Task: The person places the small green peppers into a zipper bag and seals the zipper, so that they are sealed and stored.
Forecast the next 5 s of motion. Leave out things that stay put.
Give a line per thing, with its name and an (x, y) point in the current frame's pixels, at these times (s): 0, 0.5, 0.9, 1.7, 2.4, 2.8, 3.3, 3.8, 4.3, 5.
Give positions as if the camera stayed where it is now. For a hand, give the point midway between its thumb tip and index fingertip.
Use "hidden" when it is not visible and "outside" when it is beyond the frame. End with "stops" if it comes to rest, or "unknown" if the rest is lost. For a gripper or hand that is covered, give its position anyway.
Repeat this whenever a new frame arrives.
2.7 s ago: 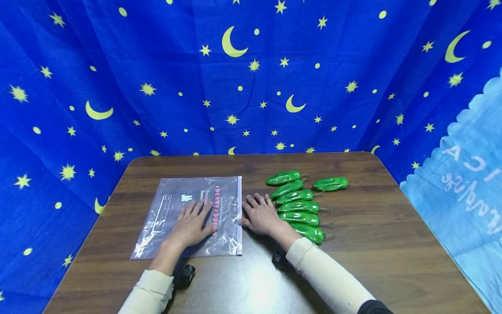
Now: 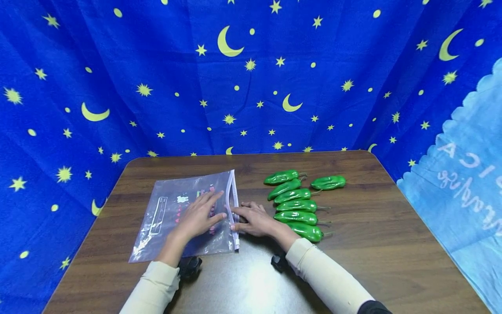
clear plastic zipper bag: (190, 215) (190, 214) (189, 215) (187, 213) (187, 211) (186, 211) (183, 210) stops
left hand: (222, 203) (228, 203) (231, 204) (219, 207) (215, 204) (216, 202) (213, 201) (212, 201) stops
right hand: (228, 218) (228, 219) (227, 218) (227, 219) (230, 217) (233, 213) (244, 209) (259, 210) (276, 211) (297, 218)

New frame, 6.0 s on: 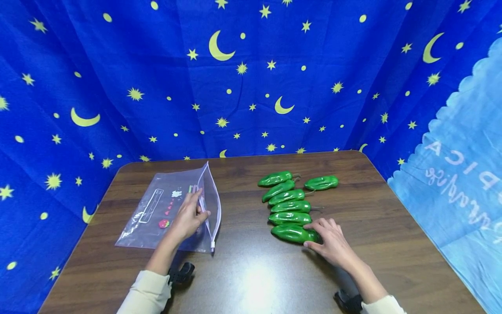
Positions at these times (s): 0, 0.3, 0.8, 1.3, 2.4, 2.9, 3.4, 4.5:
small green pepper: (295, 234) (296, 235) (297, 236) (292, 234) (263, 213) (252, 210) (243, 209) (234, 207)
right hand: (302, 237) (304, 240) (305, 241) (302, 237) (270, 216) (259, 213) (250, 212) (240, 208)

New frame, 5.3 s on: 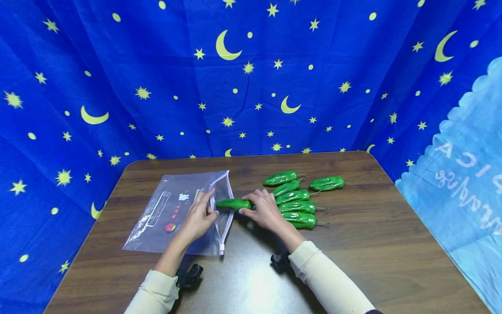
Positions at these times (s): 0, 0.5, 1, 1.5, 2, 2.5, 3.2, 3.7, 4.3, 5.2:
small green pepper: (233, 204) (229, 205) (224, 204) (220, 203) (218, 203) (215, 213) stops
left hand: (213, 201) (213, 200) (212, 200) (212, 199) (212, 200) (211, 198) (208, 198) (207, 198) stops
right hand: (239, 205) (234, 205) (228, 204) (224, 204) (220, 203) (221, 200) (242, 203) (260, 208) (289, 214) (303, 221)

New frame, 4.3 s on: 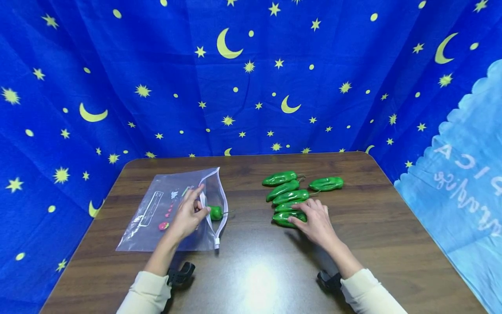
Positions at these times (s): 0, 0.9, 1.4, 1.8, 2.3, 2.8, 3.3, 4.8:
small green pepper: (290, 219) (293, 220) (295, 221) (295, 221) (295, 222) (283, 222) (265, 224) (242, 215)
right hand: (289, 214) (302, 221) (305, 223) (305, 224) (304, 226) (294, 225) (274, 225) (253, 215)

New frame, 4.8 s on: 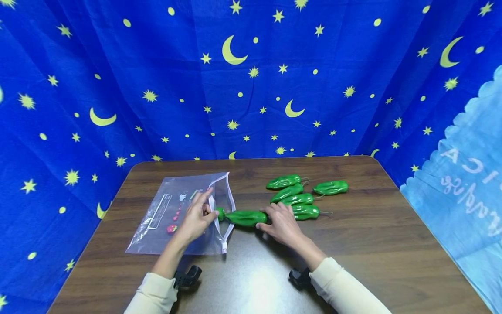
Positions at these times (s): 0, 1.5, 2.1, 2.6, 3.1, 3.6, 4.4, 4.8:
small green pepper: (246, 218) (231, 213) (225, 212) (224, 212) (221, 210) (220, 215) stops
right hand: (256, 218) (240, 212) (231, 212) (226, 214) (221, 213) (229, 213) (252, 214) (268, 212)

